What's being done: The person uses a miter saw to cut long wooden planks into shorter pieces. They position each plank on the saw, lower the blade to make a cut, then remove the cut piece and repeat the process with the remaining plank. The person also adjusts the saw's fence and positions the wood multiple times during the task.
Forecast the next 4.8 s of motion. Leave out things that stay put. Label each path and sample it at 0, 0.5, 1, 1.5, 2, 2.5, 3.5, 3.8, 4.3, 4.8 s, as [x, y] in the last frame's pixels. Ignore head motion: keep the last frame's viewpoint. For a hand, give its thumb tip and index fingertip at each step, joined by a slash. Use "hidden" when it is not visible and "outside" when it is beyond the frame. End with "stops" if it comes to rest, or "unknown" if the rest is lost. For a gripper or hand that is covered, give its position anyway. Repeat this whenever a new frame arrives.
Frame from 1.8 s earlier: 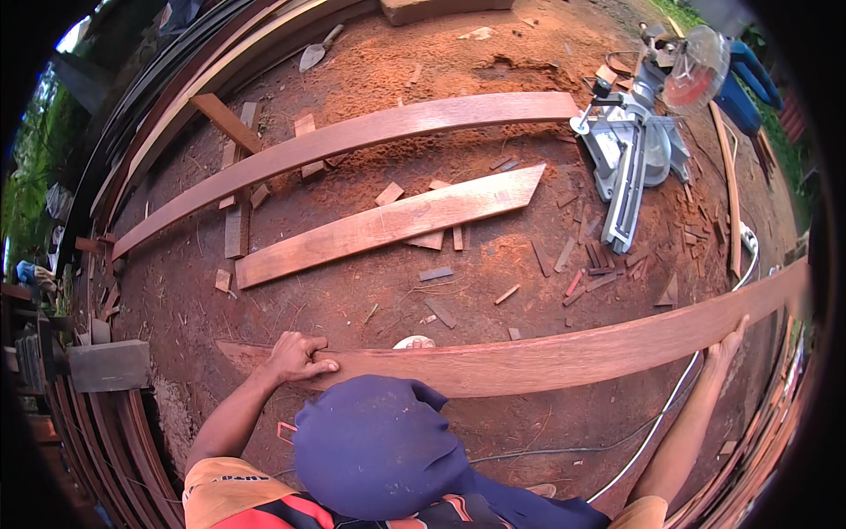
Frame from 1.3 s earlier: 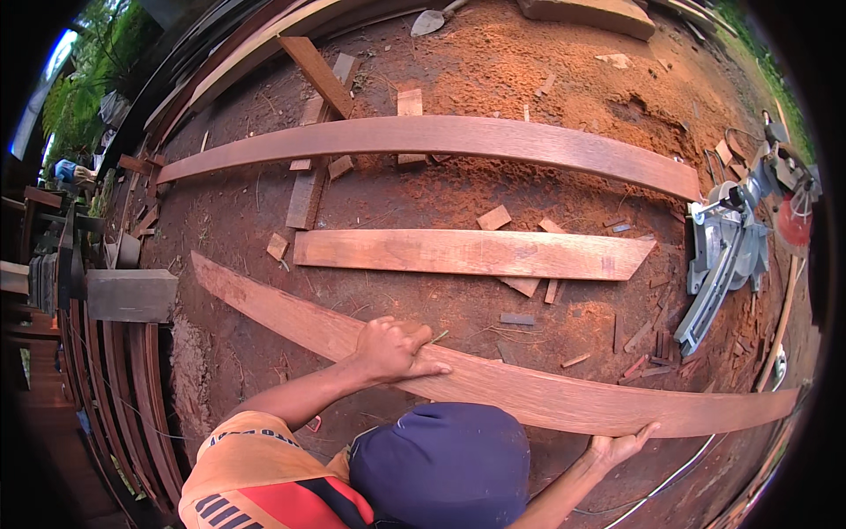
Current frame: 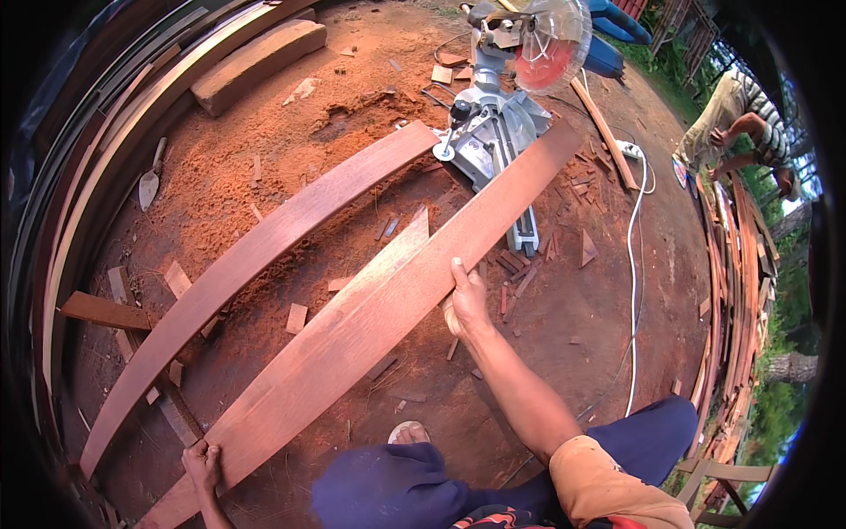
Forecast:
long reddish wooden plank: [346, 339] [266, 390] [332, 299] [303, 324] [227, 398] [199, 423] [405, 249] [405, 249] [345, 271] [318, 289]
left hand: [215, 443]/[203, 460] [215, 411]/[212, 429] [206, 398]/[200, 415] [209, 400]/[203, 416] [316, 457]/[289, 462] [344, 477]/[313, 483] [336, 265]/[337, 264] [417, 282]/[390, 263] [296, 327]/[271, 312] [230, 361]/[218, 365]
right hand: [457, 256]/[444, 253] [433, 219]/[425, 223] [406, 227]/[400, 237] [402, 227]/[398, 235] [336, 308]/[349, 311] [278, 396]/[267, 383] [539, 375]/[536, 356] [558, 333]/[554, 324] [619, 188]/[629, 157] [580, 186]/[576, 175]

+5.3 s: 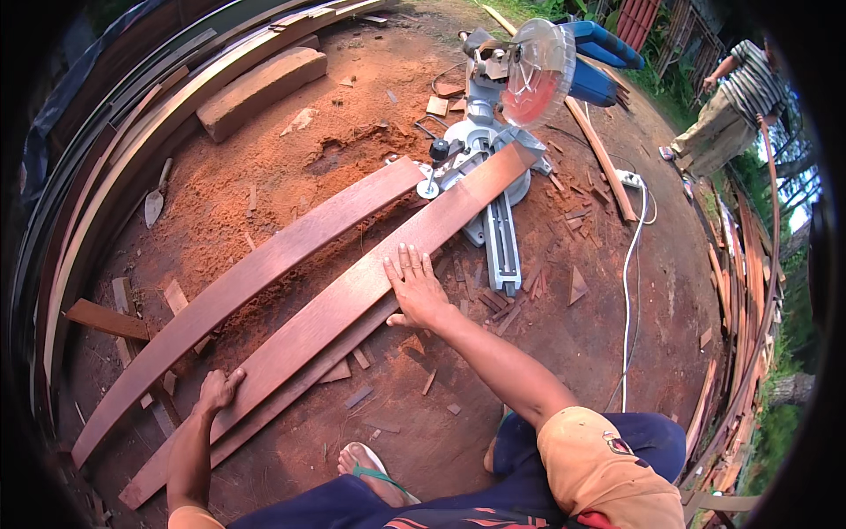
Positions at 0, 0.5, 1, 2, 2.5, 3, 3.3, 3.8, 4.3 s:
long reddish wooden plank: [317, 321] [303, 338] [318, 321] [316, 332] [311, 322] [294, 323] [324, 325] [321, 328] [300, 333]
saw hold-down clamp with black knob: [436, 164] [436, 164] [428, 163] [429, 169] [448, 172] [460, 173] stops
left hand: [242, 374]/[228, 391] [227, 388]/[215, 406] [227, 391]/[214, 411] [231, 402]/[217, 420] [222, 397]/[211, 413] [215, 400]/[205, 399] [232, 395]/[218, 410] [225, 405]/[210, 423] [213, 396]/[203, 414]
right hand: [389, 323]/[387, 261] [385, 327]/[378, 268] [409, 157]/[441, 143] [411, 156]/[437, 151] [450, 177]/[436, 168] [594, 170]/[604, 130] [610, 184]/[619, 193] [404, 269]/[423, 264] [392, 261]/[401, 266]

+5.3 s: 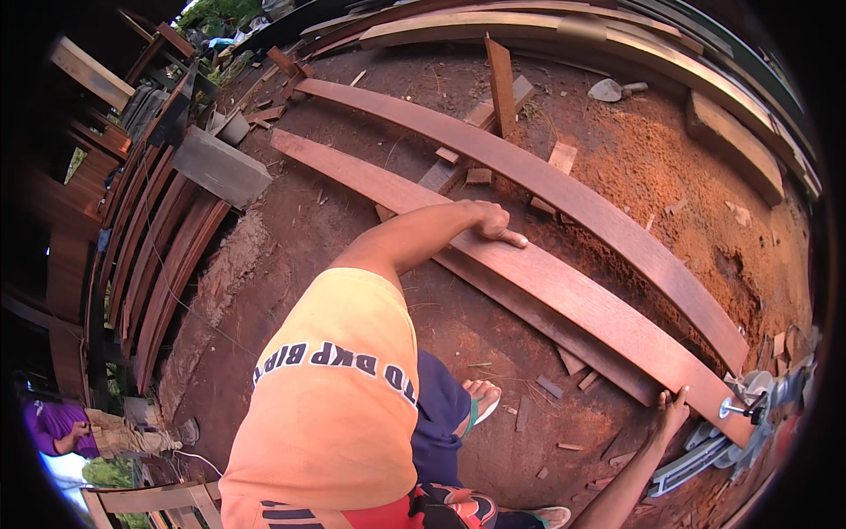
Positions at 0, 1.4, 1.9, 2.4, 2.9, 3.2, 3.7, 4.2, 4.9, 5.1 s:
long reddish wooden plank: [529, 268] [584, 282] [590, 284] [592, 285] [591, 278] [594, 285] [595, 288] [518, 261] stops
left hand: [525, 248]/[489, 234] [498, 219]/[480, 207] [496, 215]/[479, 204] [494, 214]/[478, 203] [491, 212]/[480, 203] [489, 212]/[478, 208] [500, 220]/[492, 221] [523, 202]/[513, 194] [503, 333]/[494, 340] [479, 324]/[480, 332]
right hand: [687, 384]/[676, 385] [616, 527]/outside outside outside/[610, 527] outside/[615, 526] outside unknown

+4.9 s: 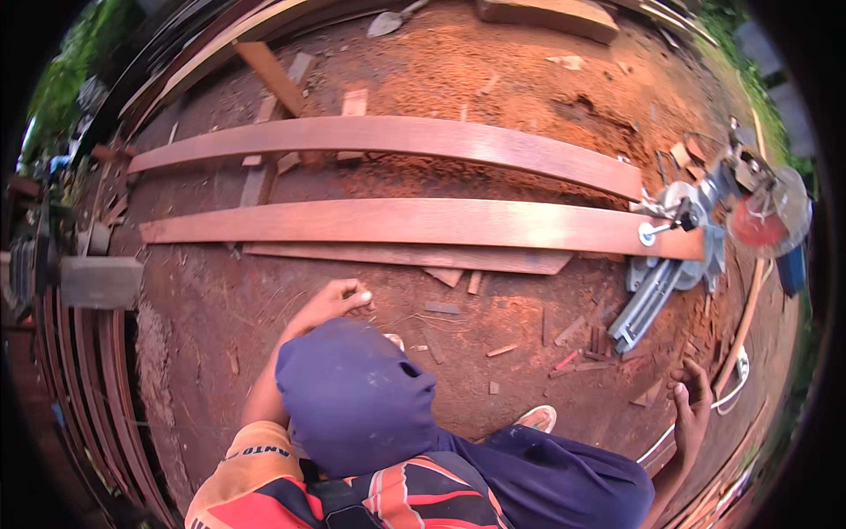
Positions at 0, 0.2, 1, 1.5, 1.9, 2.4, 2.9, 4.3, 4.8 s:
long reddish wooden plank: [383, 221] [383, 221] [383, 221] [383, 221] [318, 214] [341, 217] [423, 217] [393, 209] [416, 195]
shorter plank with angled end: [403, 257] [403, 257] [392, 253] [406, 249] [374, 280] [371, 320] [401, 324] stops
left hand: [373, 292]/[372, 302] [351, 295]/[359, 301] [343, 250]/[351, 262] [371, 239]/[366, 242] [403, 248]/[378, 214] [393, 235]/[372, 199] [344, 204]/[321, 208] [363, 185]/[339, 193] [465, 211]/[468, 164]
right hand: [679, 386]/[686, 366] [579, 326]/[580, 299] [521, 283]/[559, 250] [533, 285]/[561, 247] [520, 361]/[524, 316] [538, 358]/[546, 316] [543, 302]/[569, 256] [556, 299]/[585, 254] [512, 285]/[557, 248]

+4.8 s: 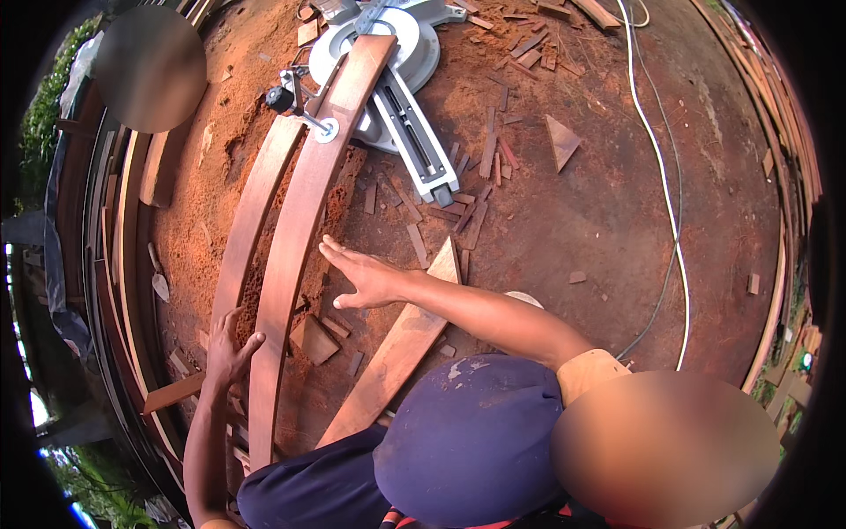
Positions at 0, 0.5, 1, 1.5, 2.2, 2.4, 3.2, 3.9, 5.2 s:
long reddish wooden plank: [271, 337] [278, 264] [270, 318] [268, 427] [274, 419] [274, 420] [276, 414] [277, 337] [280, 300]
short wooden offcut block: hidden hidden hidden [276, 481] [277, 471] [283, 473] [336, 499] hidden hidden
left hand: [262, 333]/[238, 307] [327, 210]/[270, 188] [322, 287]/[278, 246] [288, 488]/[285, 504] [294, 476]/[288, 490] [309, 493]/[305, 502] [374, 506]/[376, 514] [275, 415]/[244, 392] [291, 238]/[265, 217]
right hand: [341, 305]/[326, 240] [372, 320]/[355, 270] [387, 309]/[365, 272] [338, 298]/[299, 281] [299, 397]/[260, 388] [299, 399]/[260, 390] [303, 398]/[263, 389] [295, 304]/[297, 277] [305, 217]/[346, 171]

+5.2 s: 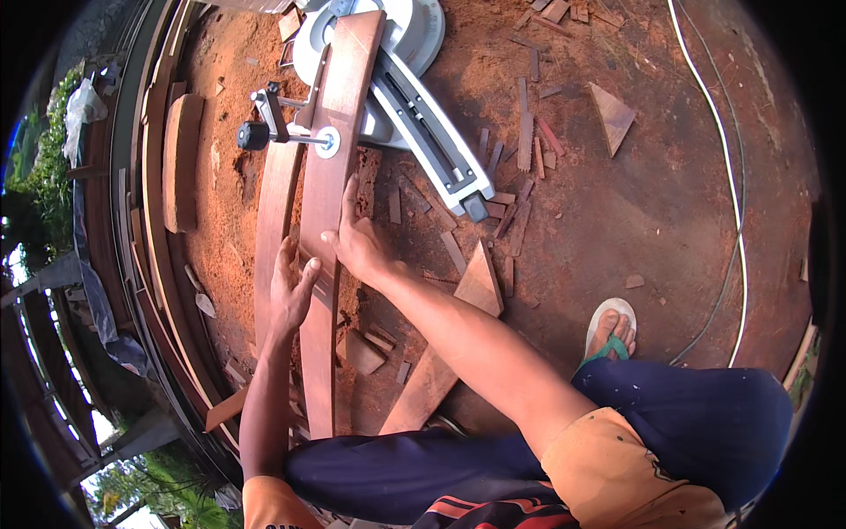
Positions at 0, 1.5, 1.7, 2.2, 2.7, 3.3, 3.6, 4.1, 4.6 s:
long reddish wooden plank: [317, 324] [319, 270] [322, 271] [326, 311] [317, 293] [354, 280] [348, 307] stops
left hand: [316, 261]/[287, 238] [329, 217]/[282, 204] [333, 216]/[283, 203] [340, 228]/[284, 212] [369, 215]/[306, 202] [383, 296]/[321, 252] [367, 369]/[319, 337] stops
right hand: [327, 235]/[363, 176] [404, 299]/[399, 299] [414, 297]/[405, 294] [417, 317]/[408, 296] [390, 116]/[399, 82] [393, 69]/[414, 35] [391, 69]/[413, 37] [394, 69]/[410, 37] [394, 76]/[408, 43]

